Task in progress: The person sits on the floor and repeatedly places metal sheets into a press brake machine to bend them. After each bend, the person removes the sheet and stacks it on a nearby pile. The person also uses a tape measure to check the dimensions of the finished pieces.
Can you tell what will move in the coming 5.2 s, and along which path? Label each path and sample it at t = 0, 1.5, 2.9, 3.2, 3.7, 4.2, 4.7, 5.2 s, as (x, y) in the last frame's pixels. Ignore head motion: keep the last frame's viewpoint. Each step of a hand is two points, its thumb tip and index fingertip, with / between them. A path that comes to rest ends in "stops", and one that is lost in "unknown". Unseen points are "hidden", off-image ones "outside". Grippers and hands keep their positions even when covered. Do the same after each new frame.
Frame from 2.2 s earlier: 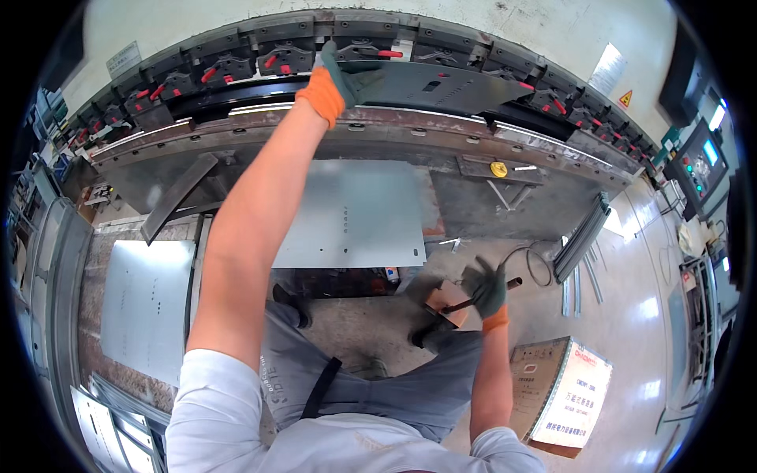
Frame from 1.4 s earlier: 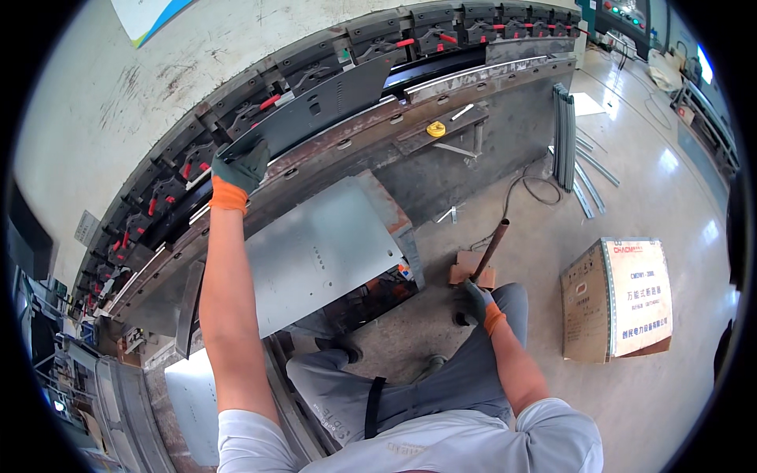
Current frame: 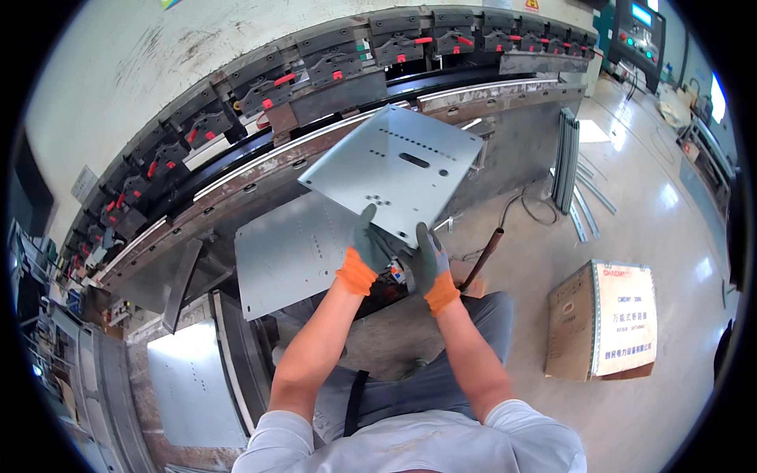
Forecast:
perforated metal sheet: (394, 168) (331, 177) (332, 177) (328, 170) (310, 106) (313, 105) (315, 102) (310, 110)
left hand: (373, 205)/(393, 200) (282, 226)/(296, 226) (280, 225)/(293, 224) (262, 210)/(285, 204) (209, 127)/(260, 124) (235, 126)/(265, 125) (234, 126)/(263, 121) (237, 126)/(254, 122)
right hand: (423, 229)/(418, 223) (413, 178)/(410, 178) (412, 177)/(410, 177) (434, 140)/(415, 149) (467, 281)/(448, 289) (449, 294)/(446, 297) (449, 295)/(444, 298) (439, 294)/(436, 290)

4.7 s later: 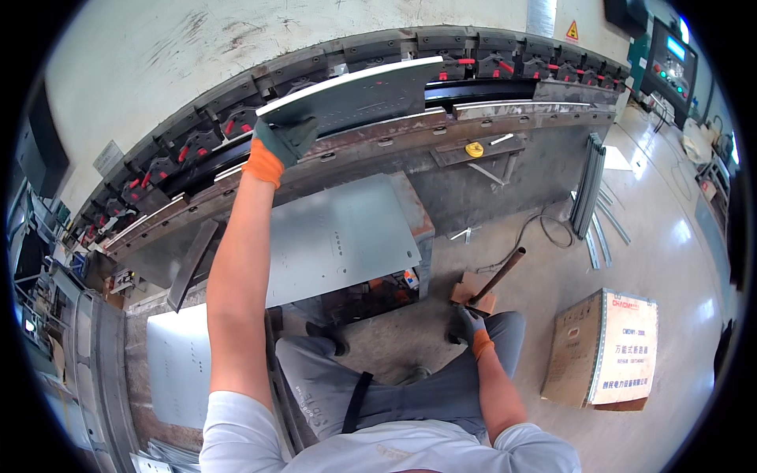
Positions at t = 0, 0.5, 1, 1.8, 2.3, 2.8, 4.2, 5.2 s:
perforated metal sheet: (357, 97) (347, 106) (405, 170) (352, 172) (362, 163) (363, 161) (367, 161) (373, 112)
left hand: (271, 110)/(301, 109) (275, 111)/(292, 109) (391, 185)/(417, 185) (297, 202)/(296, 194) (311, 194)/(309, 184) (312, 194)/(308, 185) (306, 187)/(308, 182) (339, 114)/(336, 101)
right hand: (463, 307)/(458, 309) (454, 305)/(451, 301) (455, 216)/(452, 210) (460, 177)/(453, 171) (463, 163)/(459, 154) (463, 162)/(459, 154) (463, 152)/(459, 149) (460, 304)/(454, 307)

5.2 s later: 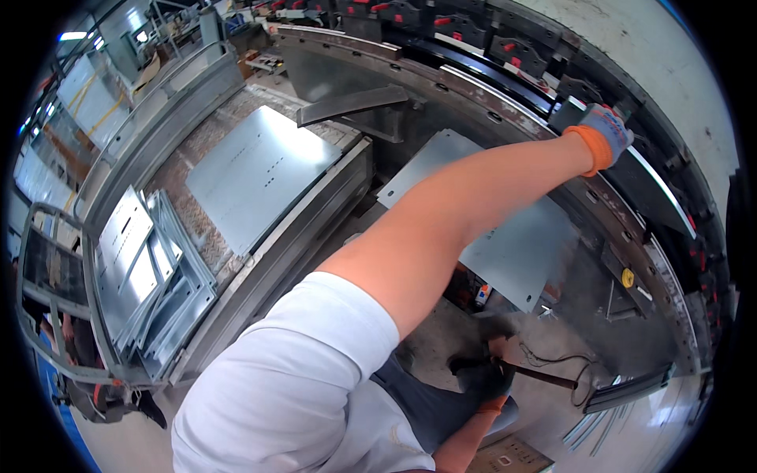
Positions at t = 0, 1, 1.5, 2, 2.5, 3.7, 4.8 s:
perforated metal sheet: (633, 183) (651, 196) (609, 165) (157, 195) (126, 238) (124, 251) (124, 251)
perforated metal sheet: (503, 236) (503, 236) (503, 236) (503, 236) (503, 236) (530, 265) (567, 210)
left hand: (608, 148)/(613, 135) (608, 149)/(612, 131) (555, 115)/(560, 99) (129, 217)/(128, 218) (136, 254)/(123, 261) (433, 216)/(434, 210) (509, 191)/(506, 193)
right hand: (502, 364)/(496, 359) (498, 367)/(494, 362) (500, 363)/(496, 357) (481, 351)/(480, 347) (490, 351)/(487, 342) (529, 349)/(526, 338) (597, 288)/(591, 281)

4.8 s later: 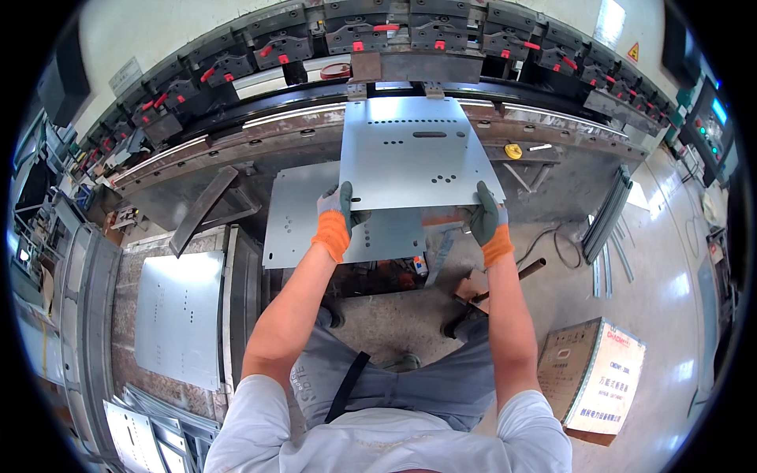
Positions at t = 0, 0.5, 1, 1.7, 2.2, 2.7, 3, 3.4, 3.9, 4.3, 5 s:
perforated metal sheet: (413, 153) (413, 153) (413, 153) (402, 70) (399, 67) (402, 72) (401, 75) (381, 89) (464, 157) (464, 162) (421, 136)
left hand: (348, 181)/(350, 184) (350, 183)/(349, 185) (348, 183)/(349, 185) (300, 69)/(355, 84) (316, 62)/(354, 74) (312, 69)/(351, 78) (318, 71)/(349, 77) (301, 78)/(318, 75) (462, 186)/(475, 191) (397, 172)/(403, 170) (370, 160)/(383, 162)
right hand: (482, 186)/(473, 185) (481, 187)/(474, 185) (480, 186)/(473, 184) (472, 214)/(457, 205) (436, 309)/(427, 308) (439, 306)/(430, 304) (439, 305)/(431, 304) (430, 307)/(426, 302) (468, 243)/(482, 229) (517, 231)/(521, 224) (504, 171)/(501, 166)

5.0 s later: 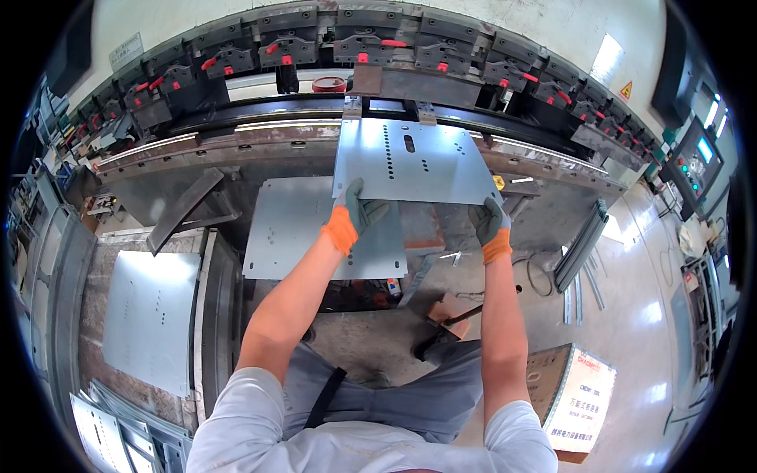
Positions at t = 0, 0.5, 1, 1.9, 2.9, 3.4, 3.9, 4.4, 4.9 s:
perforated metal sheet: (409, 160) (415, 161) (410, 161) (422, 145) (426, 103) (433, 104) (411, 117) (452, 187) (436, 200)
left hand: (362, 180)/(374, 183) (366, 180)/(376, 181) (363, 180)/(372, 182) (366, 142)/(386, 150) (339, 80)/(365, 91) (342, 81)/(365, 94) (345, 91)/(365, 96) (434, 225)/(440, 227) (354, 201)/(373, 201)
right hand: (488, 201)/(485, 196) (491, 202)/(489, 196) (488, 201)/(485, 196) (502, 212)/(488, 207) (436, 330)/(431, 330) (435, 331)/(431, 330) (441, 329)/(435, 329) (434, 267)/(448, 249) (472, 272)/(472, 255)

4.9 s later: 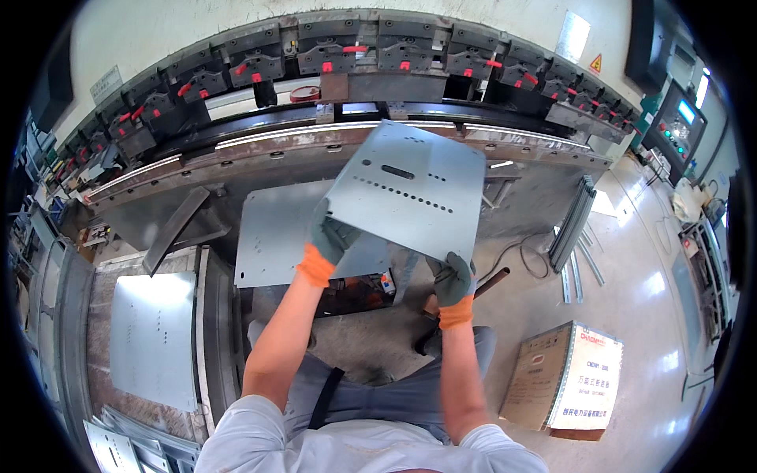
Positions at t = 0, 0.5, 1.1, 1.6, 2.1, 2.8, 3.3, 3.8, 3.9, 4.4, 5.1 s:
perforated metal sheet: (408, 189) (370, 171) (370, 168) (375, 167) (376, 169) (374, 87) (377, 90) (379, 94) (379, 94) (383, 96) (418, 171)
left hand: (328, 200)/(348, 199) (320, 211)/(331, 209) (324, 207)/(335, 205) (327, 204)/(338, 202) (325, 203)/(336, 200) (281, 76)/(317, 85) (286, 77)/(325, 96) (297, 83)/(329, 93) (296, 83)/(328, 93) (298, 85)/(323, 91) (412, 192)/(428, 196)
right hand: (454, 256)/(452, 240) (448, 210)/(438, 203) (450, 202)/(438, 197) (453, 203)/(441, 198) (451, 202)/(441, 197) (482, 257)/(452, 253) (439, 313)/(427, 314) (440, 314)/(429, 314) (439, 313)/(428, 314) (438, 314)/(427, 314) (443, 240)/(448, 230)

